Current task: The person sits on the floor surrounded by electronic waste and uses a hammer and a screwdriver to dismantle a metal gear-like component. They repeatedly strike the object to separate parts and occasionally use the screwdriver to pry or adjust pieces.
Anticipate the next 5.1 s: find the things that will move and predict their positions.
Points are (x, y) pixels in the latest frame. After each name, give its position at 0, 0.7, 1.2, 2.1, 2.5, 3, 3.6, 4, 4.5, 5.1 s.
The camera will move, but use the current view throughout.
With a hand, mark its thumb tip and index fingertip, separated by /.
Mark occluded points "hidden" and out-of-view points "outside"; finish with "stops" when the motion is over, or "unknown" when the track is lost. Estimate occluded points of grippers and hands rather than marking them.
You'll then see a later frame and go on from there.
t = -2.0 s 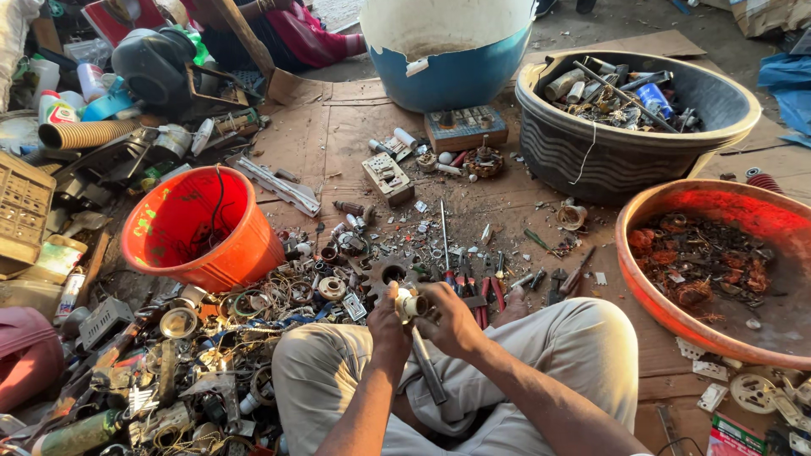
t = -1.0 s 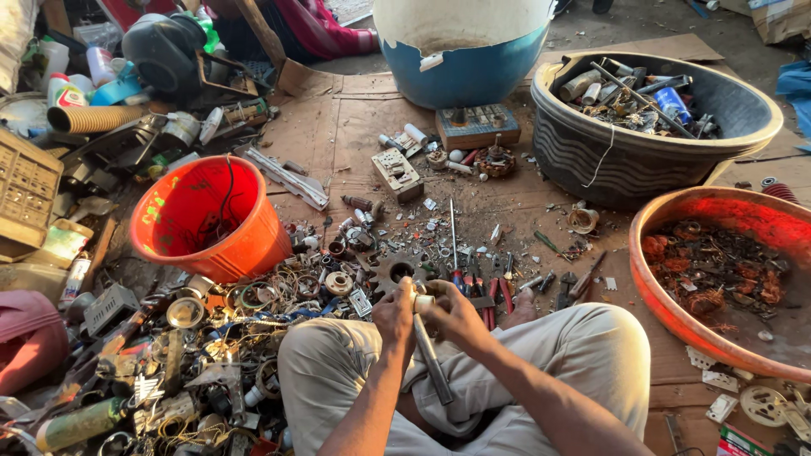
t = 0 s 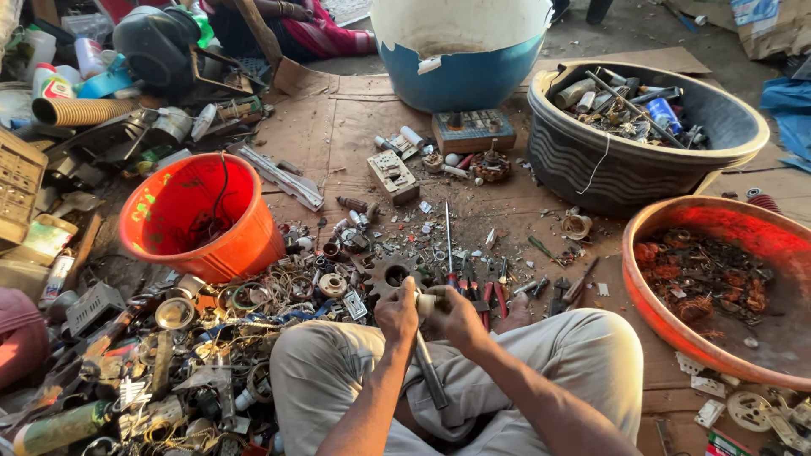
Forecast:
cream plastic bulb holder: (427, 304) (422, 304) (463, 291) (409, 311) (409, 308) (404, 312) (480, 270) (413, 274) outside hidden
small round metal socket insert: hidden hidden (390, 304) (395, 302) (395, 301) (394, 301) (372, 303) (377, 310) (321, 288) (413, 305)
left hand: (409, 280)/(415, 299) (406, 278)/(413, 296) (374, 283)/(388, 288) (392, 290)/(399, 295) (399, 293)/(408, 294) (378, 292)/(404, 289) (361, 300)/(376, 299) (366, 308)/(368, 298) (376, 306)/(380, 295) (415, 300)/(422, 295)
right hand: (432, 301)/(427, 297) (426, 303)/(426, 292) (461, 291)/(464, 276) (413, 317)/(414, 306) (411, 328)/(412, 316) (407, 321)/(410, 296) (487, 261)/(481, 266) (426, 270)/(413, 269) (294, 295)/(301, 262) (421, 311)/(418, 294)

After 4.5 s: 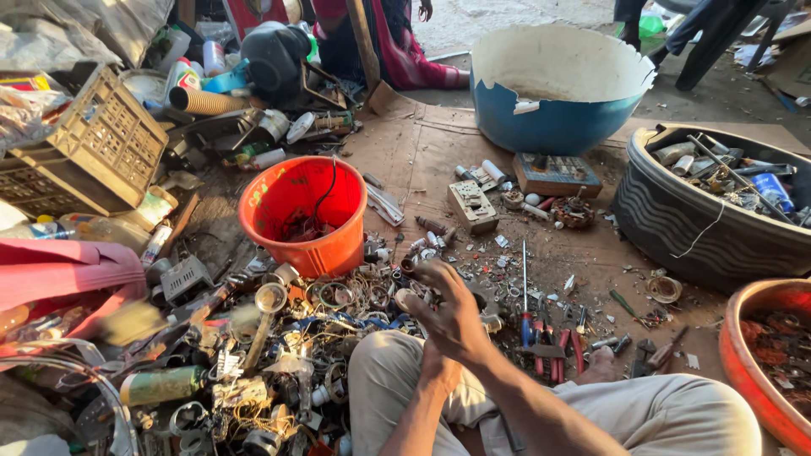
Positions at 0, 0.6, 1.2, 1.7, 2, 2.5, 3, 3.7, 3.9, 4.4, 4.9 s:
metal hammer: (502, 385) (502, 385) (497, 370) (534, 351) (529, 361) (507, 325) (504, 324) (512, 330) (499, 336) (506, 331) (504, 321)
small round metal socket insert: (405, 299) (502, 332) (433, 296) (460, 302) (460, 300) (458, 302) (457, 303) stops
left hand: (458, 326)/(462, 316) (504, 327)/(509, 323) (447, 296)/(440, 289) (459, 307)/(457, 293) (462, 302)/(458, 289) (462, 305)/(458, 298) (458, 310)/(459, 305) stops
right hand: (411, 302)/(419, 271) (510, 340)/(509, 322) (482, 353)/(499, 341) (527, 324)/(524, 331) (503, 332)/(512, 343) (494, 316)/(501, 312) (491, 315)/(499, 314) (495, 313)/(502, 319) (479, 317)/(487, 316) (489, 314)/(498, 314) (491, 314)/(496, 302)

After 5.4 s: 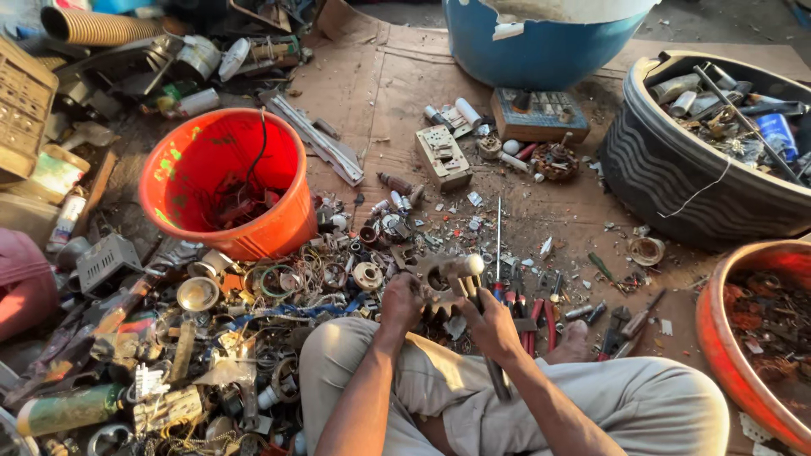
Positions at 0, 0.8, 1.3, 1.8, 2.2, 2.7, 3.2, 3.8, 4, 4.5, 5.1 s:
metal hammer: (483, 319) (480, 324) (484, 344) (478, 365) (479, 381) (479, 384) (480, 383) (478, 371) (478, 371) (489, 367) (467, 319)
small round metal socket insert: (421, 288) (420, 287) (418, 288) (413, 290) (444, 316) (448, 320) (449, 320) (422, 302) (415, 295) stops
left hand: (420, 294)/(417, 285) (420, 294)/(419, 280) (420, 293)/(420, 282) (419, 290)/(418, 282) (441, 321)/(449, 311) (443, 322)/(446, 313) (444, 322)/(449, 311) (427, 300)/(428, 296) (420, 293)/(418, 289) (412, 291)/(413, 284) (412, 296)/(412, 287)
right hand: (464, 303)/(471, 300) (464, 313)/(470, 301) (459, 323)/(469, 332) (467, 359)/(491, 361) (460, 313)/(455, 312) (455, 329)/(458, 320) (458, 324)/(459, 318) (474, 315)/(481, 308) (469, 335)/(489, 320) (472, 356)/(486, 334) (455, 320)/(460, 289)

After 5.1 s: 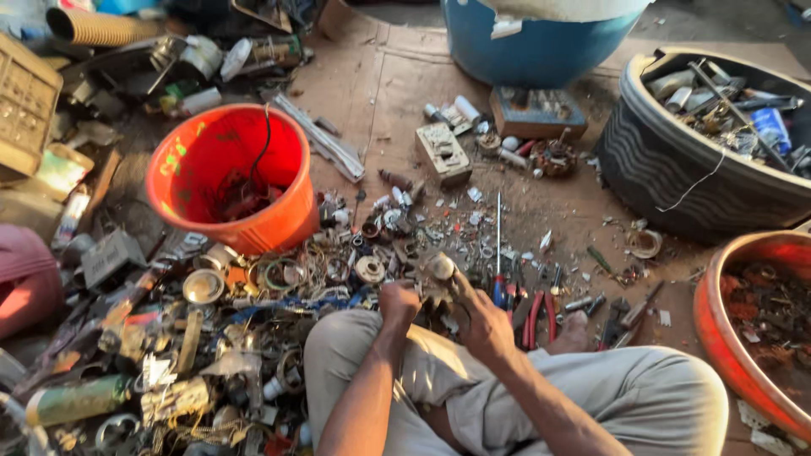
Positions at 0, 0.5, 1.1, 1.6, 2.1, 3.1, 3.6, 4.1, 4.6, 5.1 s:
metal hammer: (468, 308) (471, 307) (457, 309) (458, 310) (481, 344) stops
small round metal socket insert: (412, 289) (412, 288) (413, 287) (412, 288) (442, 301) (448, 316) (455, 322) (474, 315) (452, 305) (453, 310)
left hand: (413, 290)/(413, 281) (413, 289)/(413, 283) (412, 291)/(413, 285) (414, 290)/(414, 283) (435, 302)/(441, 296) (451, 312)/(458, 306) (454, 317)/(459, 309) (466, 334)/(476, 311) (447, 298)/(457, 295) (451, 302)/(461, 301)
right hand: (456, 309)/(460, 279) (458, 308)/(458, 279) (455, 317)/(447, 288) (451, 309)/(450, 289) (462, 304)/(463, 299) (457, 318)/(459, 315) (461, 318)/(464, 317) (487, 289)/(484, 295) (462, 309)/(464, 301) (463, 313)/(467, 311)

